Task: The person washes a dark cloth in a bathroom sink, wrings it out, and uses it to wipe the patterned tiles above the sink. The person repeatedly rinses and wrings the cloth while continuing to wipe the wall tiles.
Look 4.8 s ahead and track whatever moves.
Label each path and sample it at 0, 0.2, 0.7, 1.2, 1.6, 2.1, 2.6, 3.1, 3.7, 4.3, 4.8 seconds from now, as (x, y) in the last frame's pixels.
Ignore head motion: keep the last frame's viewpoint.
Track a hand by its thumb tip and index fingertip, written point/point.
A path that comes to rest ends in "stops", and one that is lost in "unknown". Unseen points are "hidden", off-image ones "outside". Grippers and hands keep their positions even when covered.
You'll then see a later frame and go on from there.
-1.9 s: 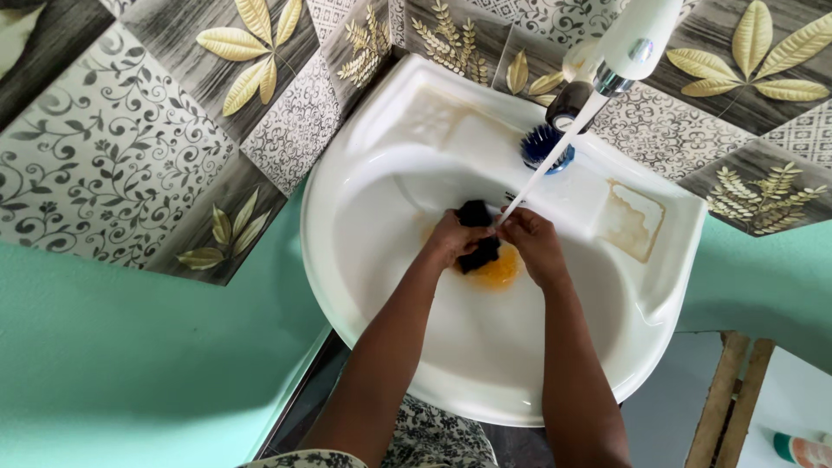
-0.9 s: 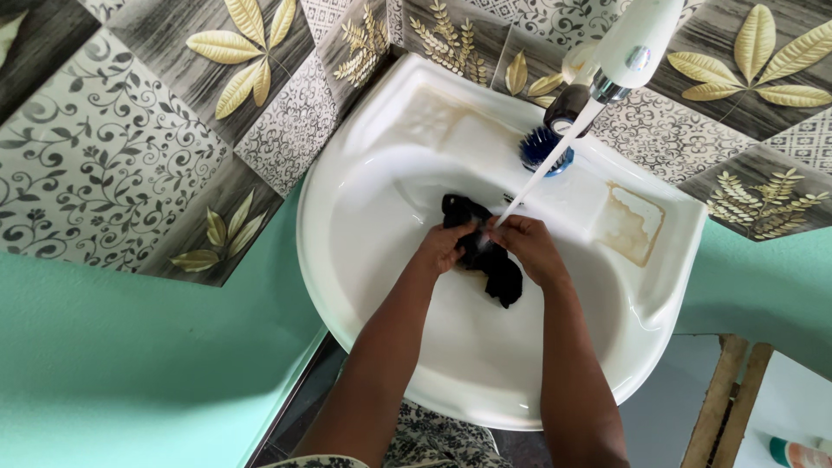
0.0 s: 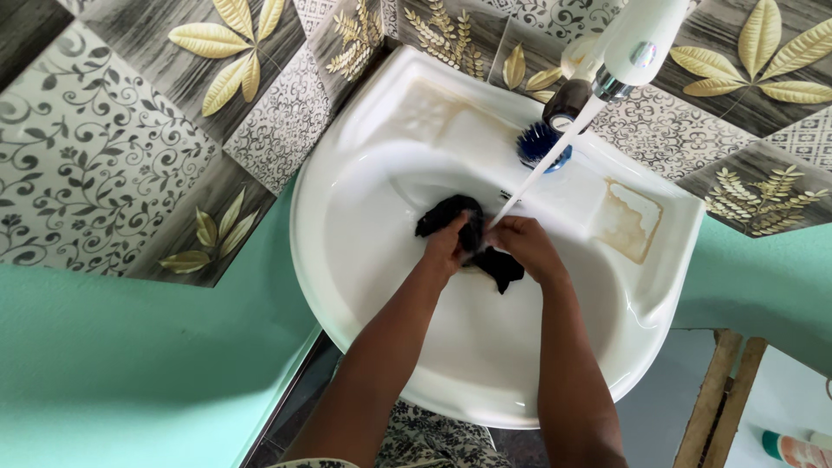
black cloth: (471, 239) (466, 240) (484, 265) (483, 277) (474, 254) (509, 259) (497, 273) (486, 277) (497, 283) (505, 298) (470, 285)
left hand: (466, 213)/(467, 216) (464, 209)/(474, 219) (494, 273)/(468, 264) (498, 241)/(486, 246) (452, 193)/(464, 203) (489, 299)/(501, 278) (511, 243)/(511, 244) (510, 239)/(499, 242) (460, 209)/(509, 236) (545, 225)/(510, 273) (532, 217)/(502, 236)
right hand: (492, 235)/(484, 231) (503, 231)/(490, 229) (575, 138)/(568, 94) (547, 167)/(607, 120) (480, 270)/(487, 240) (507, 249)/(496, 248) (526, 265)/(478, 269) (473, 268)/(476, 270) (503, 283)/(494, 298) (485, 297)/(491, 303) (468, 252)/(482, 232)

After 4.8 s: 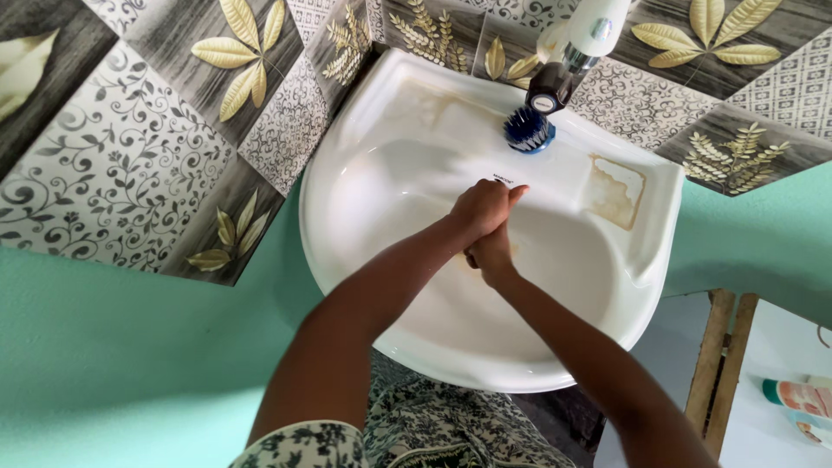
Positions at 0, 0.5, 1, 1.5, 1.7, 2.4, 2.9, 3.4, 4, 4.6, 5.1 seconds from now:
black cloth: (473, 257) (492, 248) (515, 237) (618, 257) (610, 213) (612, 249) (739, 239) (762, 221) (770, 180) outside outside
left hand: (524, 189)/(499, 210) (494, 201)/(483, 219) (508, 243)/(504, 217) (566, 212)/(558, 205) (609, 157)/(651, 190) (595, 163)/(554, 166) (659, 212)/(638, 184) (660, 197)/(734, 168) (808, 144)/outside outside outside
right hand: (469, 226)/(480, 207) (452, 239)/(465, 230) (538, 228)/(543, 223) (711, 251)/(712, 221) (747, 249)/(761, 221) (775, 269)/(755, 262) outside outside (789, 185)/outside outside outside

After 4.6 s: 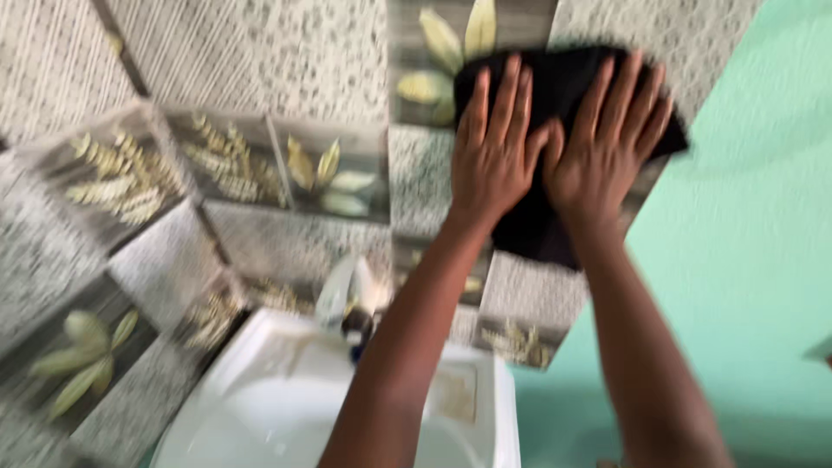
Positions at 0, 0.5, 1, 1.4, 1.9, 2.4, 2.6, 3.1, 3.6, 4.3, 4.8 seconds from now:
black cloth: (553, 137) (519, 262) (599, 71) (535, 232) (591, 98) (635, 3) (595, 97) (523, 97) (450, 126) (469, 221) (478, 293)
left hand: (545, 123)/(526, 69) (515, 258)/(497, 222) (594, 24)/outside (535, 219)/(533, 171) (618, 56)/outside outside (609, 78)/outside (534, 74)/outside (445, 108)/(413, 43) (466, 208)/(448, 167) (474, 284)/(463, 252)
right hand: (557, 113)/(614, 63) (519, 256)/(547, 225) outside (555, 211)/(604, 178) (626, 85)/(649, 20) outside (607, 101)/(675, 33) (540, 75)/(596, 5) (454, 106)/(472, 47) (474, 208)/(488, 171) (481, 286)/(493, 258)

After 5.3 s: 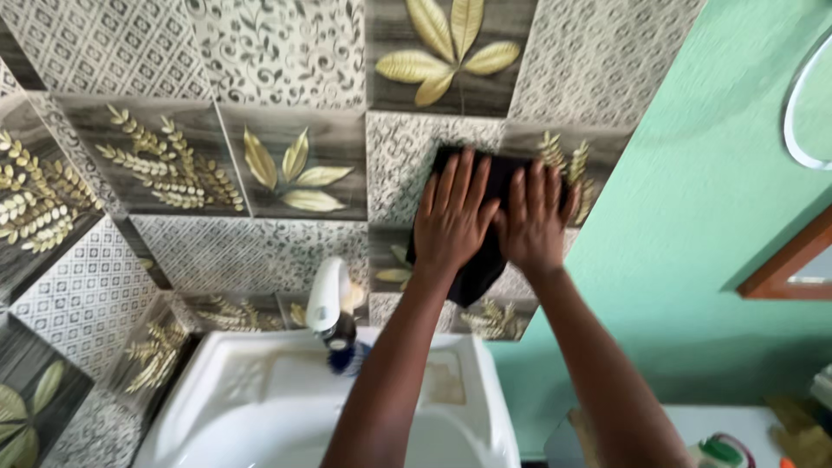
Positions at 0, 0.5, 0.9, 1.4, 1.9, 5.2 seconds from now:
black cloth: (486, 221) (535, 192) (504, 282) (481, 341) (509, 406) outside
left hand: (495, 203)/(482, 161) (558, 169)/(554, 123) (509, 281)/(506, 250) (480, 354)/(484, 335) (494, 407)/(489, 381) unknown
right hand: (496, 210)/(520, 171) (556, 179)/(592, 148) (509, 285)/(535, 263) (482, 346)/(496, 328) (518, 399)/(504, 378) outside

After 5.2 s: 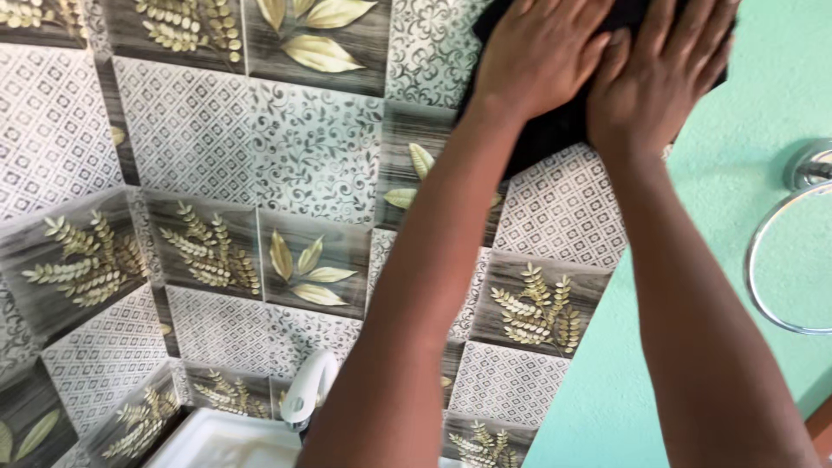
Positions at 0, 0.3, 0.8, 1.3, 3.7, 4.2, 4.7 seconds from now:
black cloth: (591, 65) (449, 70) (378, 108) (502, 141) outside outside (175, 62)
right hand: (620, 37)/outside (466, 36)/outside (382, 85)/(396, 31) (517, 124)/(548, 73) unknown

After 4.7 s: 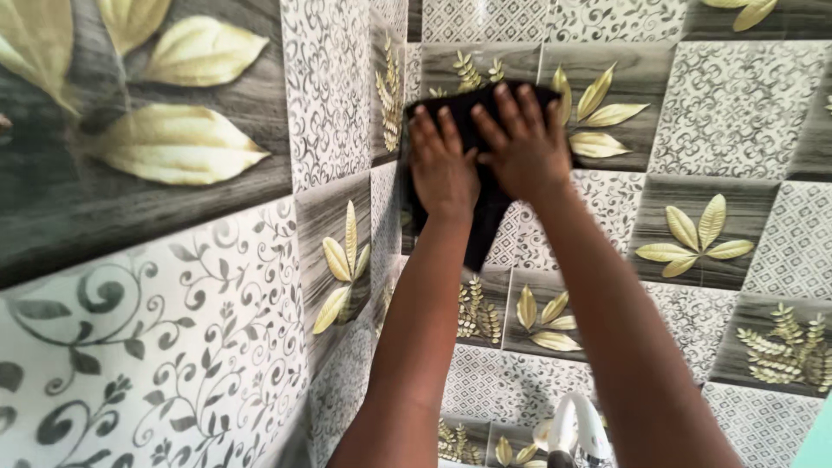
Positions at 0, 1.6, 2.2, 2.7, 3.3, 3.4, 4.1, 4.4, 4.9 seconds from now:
black cloth: (477, 159) (508, 163) (474, 240) (475, 299) (597, 208) (609, 211) (638, 254) (667, 224) (722, 248)
right hand: (482, 153)/(482, 105) (523, 135)/(531, 108) (475, 238)/(478, 208) (467, 300)/(468, 269) (601, 193)/(610, 158) (617, 193)/(627, 158) (636, 253)/(650, 215) (665, 227)/(684, 184) (721, 250)/(739, 210)

